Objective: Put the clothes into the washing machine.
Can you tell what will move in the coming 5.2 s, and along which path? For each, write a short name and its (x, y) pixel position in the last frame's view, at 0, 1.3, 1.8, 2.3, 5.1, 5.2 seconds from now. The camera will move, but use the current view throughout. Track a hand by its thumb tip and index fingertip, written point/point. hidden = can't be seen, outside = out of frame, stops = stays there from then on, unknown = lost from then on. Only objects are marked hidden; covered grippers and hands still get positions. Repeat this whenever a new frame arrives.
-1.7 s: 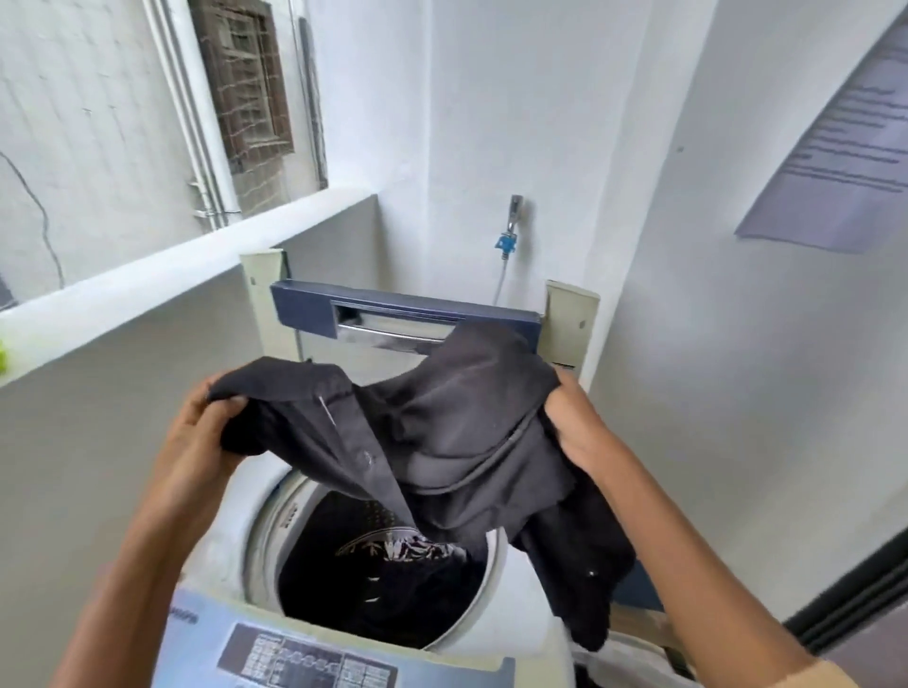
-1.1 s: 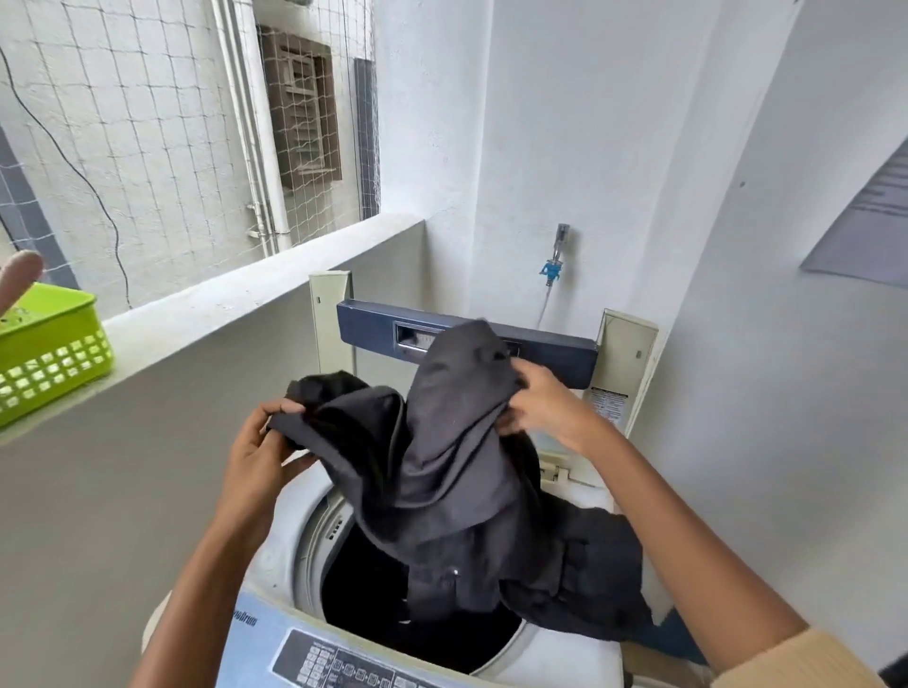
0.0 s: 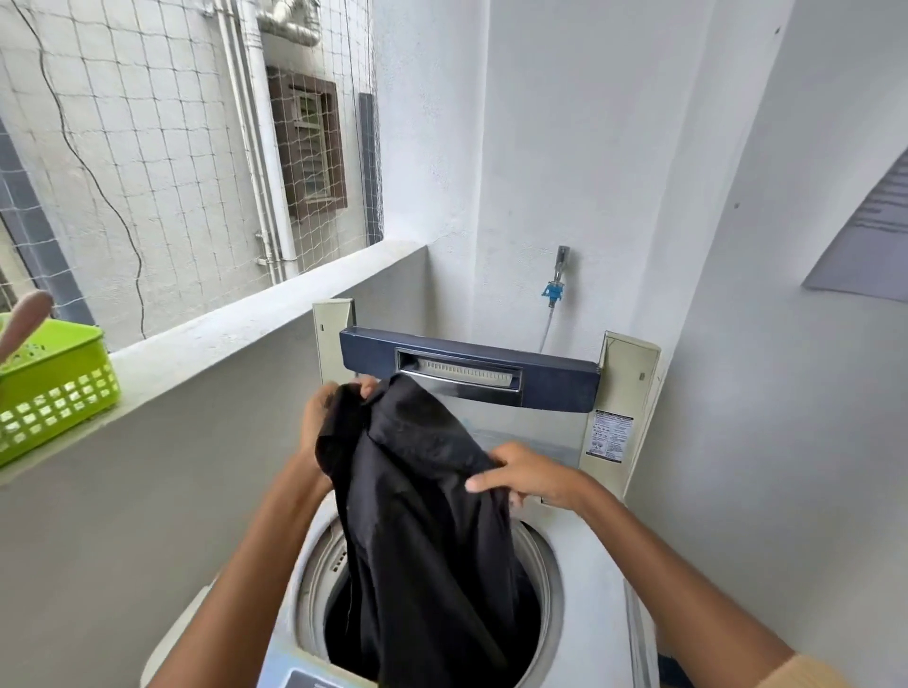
black button-up shirt: (418, 532) (427, 547) (462, 656) stops
olive green printed t-shirt: hidden hidden hidden outside (444, 562) (465, 566)
left hand: (388, 380)/(374, 395) (360, 482)/(364, 436) (426, 601)/(435, 599) outside (399, 529)/(401, 518) (407, 516)/(416, 512)
right hand: (465, 490)/(469, 484) (535, 479)/(525, 431) (520, 602)/(513, 600) outside (503, 537)/(498, 501) (513, 522)/(506, 489)

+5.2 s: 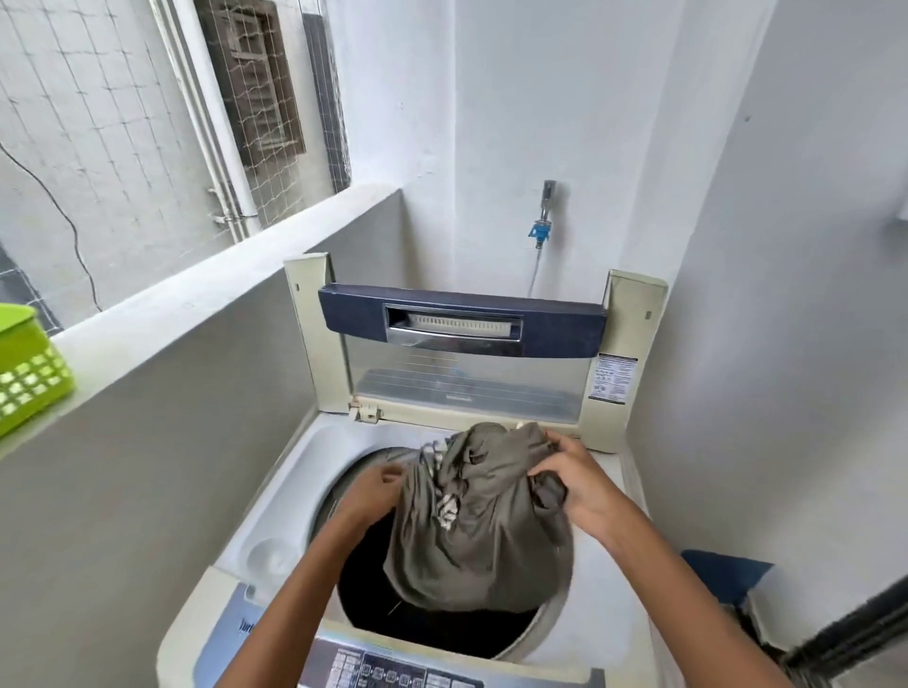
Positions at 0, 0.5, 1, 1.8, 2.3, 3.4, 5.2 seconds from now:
olive green printed t-shirt: (478, 522) (489, 525) (471, 487) (452, 481) (485, 578) stops
white garment: hidden hidden hidden hidden hidden outside (542, 493)
left hand: (412, 476)/(421, 471) (479, 459)/(480, 463) (389, 438)/(405, 393) (353, 390)/(362, 367) (483, 510)/(492, 498) outside (436, 448)/(453, 447)
right hand: (524, 475)/(515, 443) (509, 448)/(513, 431) (562, 365)/(561, 366) (555, 376)/(539, 353) (598, 504)/(587, 500) outside unknown

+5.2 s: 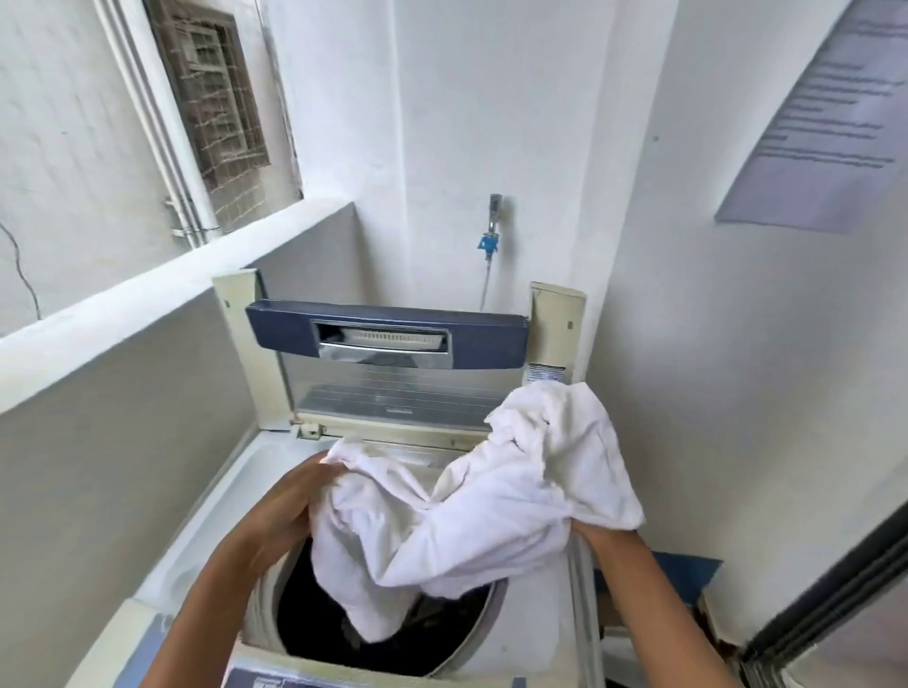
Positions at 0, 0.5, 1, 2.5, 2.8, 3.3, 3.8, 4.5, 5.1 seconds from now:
white garment: (475, 504) (443, 507) (399, 479) (414, 592) stops
left hand: (358, 463)/(377, 462) (442, 481)/(423, 411) (313, 412)/(328, 421) (468, 506)/(482, 513) (683, 574)/(689, 581) outside outside outside outside

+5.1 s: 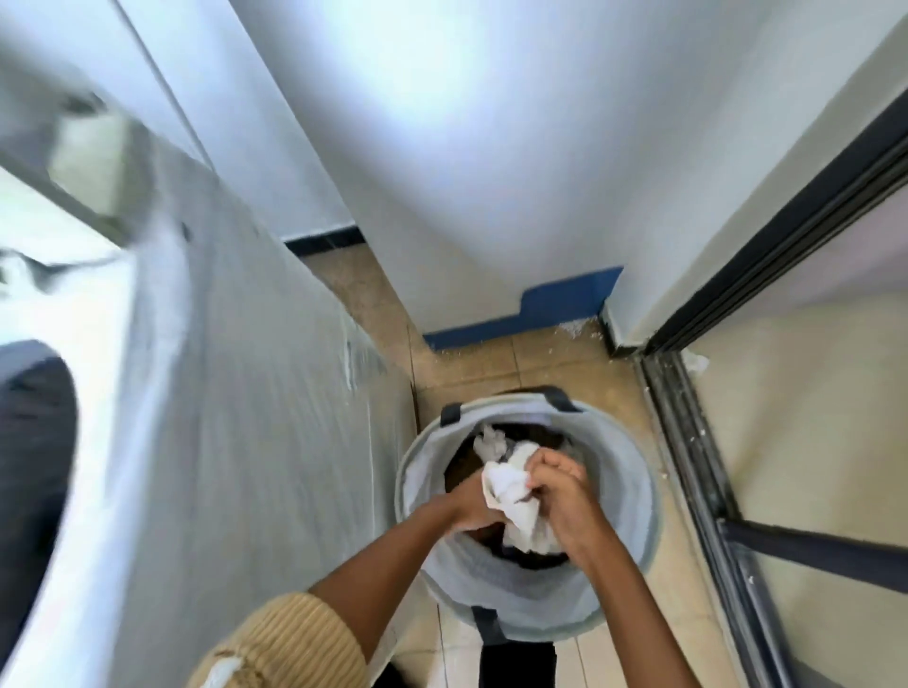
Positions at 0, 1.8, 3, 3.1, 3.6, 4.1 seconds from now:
cream buttoned garment: (521, 499) outside (85, 535) stops

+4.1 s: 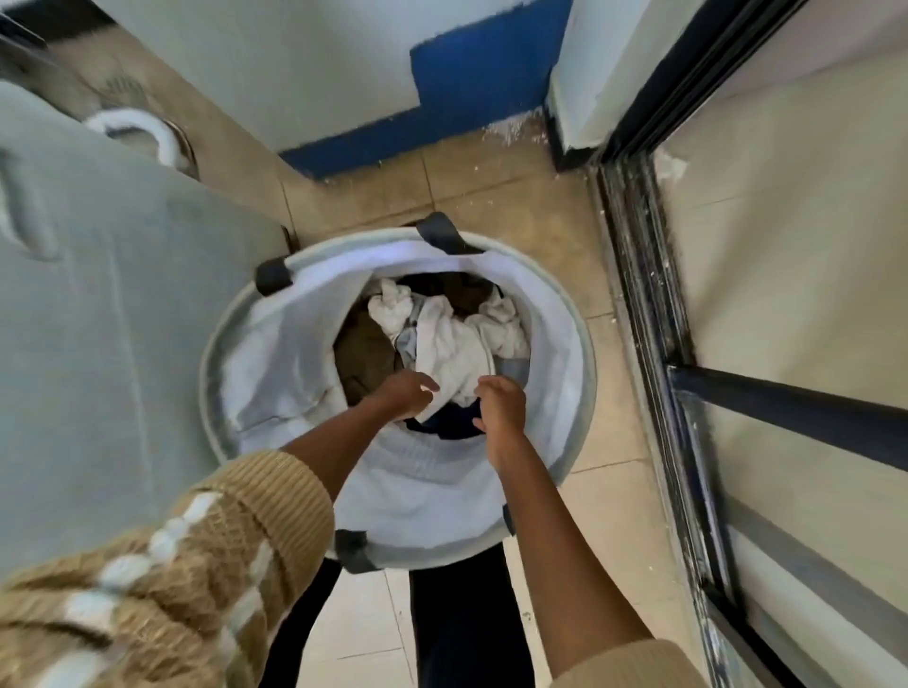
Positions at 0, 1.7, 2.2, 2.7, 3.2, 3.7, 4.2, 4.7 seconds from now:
white t-shirt: (457, 352) hidden hidden hidden hidden hidden hidden outside

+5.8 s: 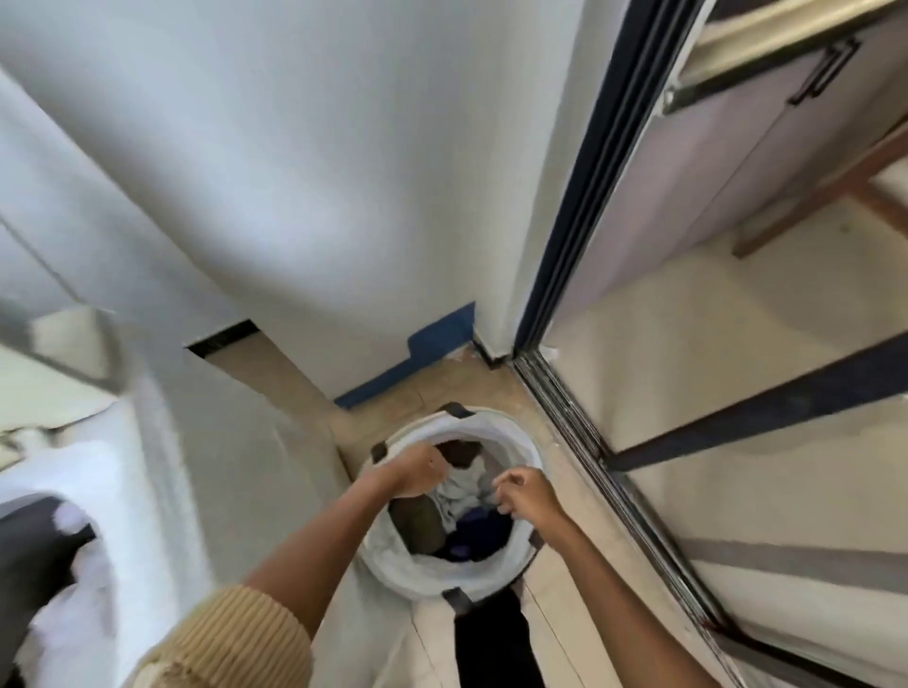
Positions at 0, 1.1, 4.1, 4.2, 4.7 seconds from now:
grey and blue sweatshirt: (465, 504) (447, 488) outside hidden hidden
left hand: (434, 470)/(444, 474) (425, 518)/(421, 494) unknown
right hand: (503, 488)/(496, 495) (446, 493)/(443, 498) outside unknown

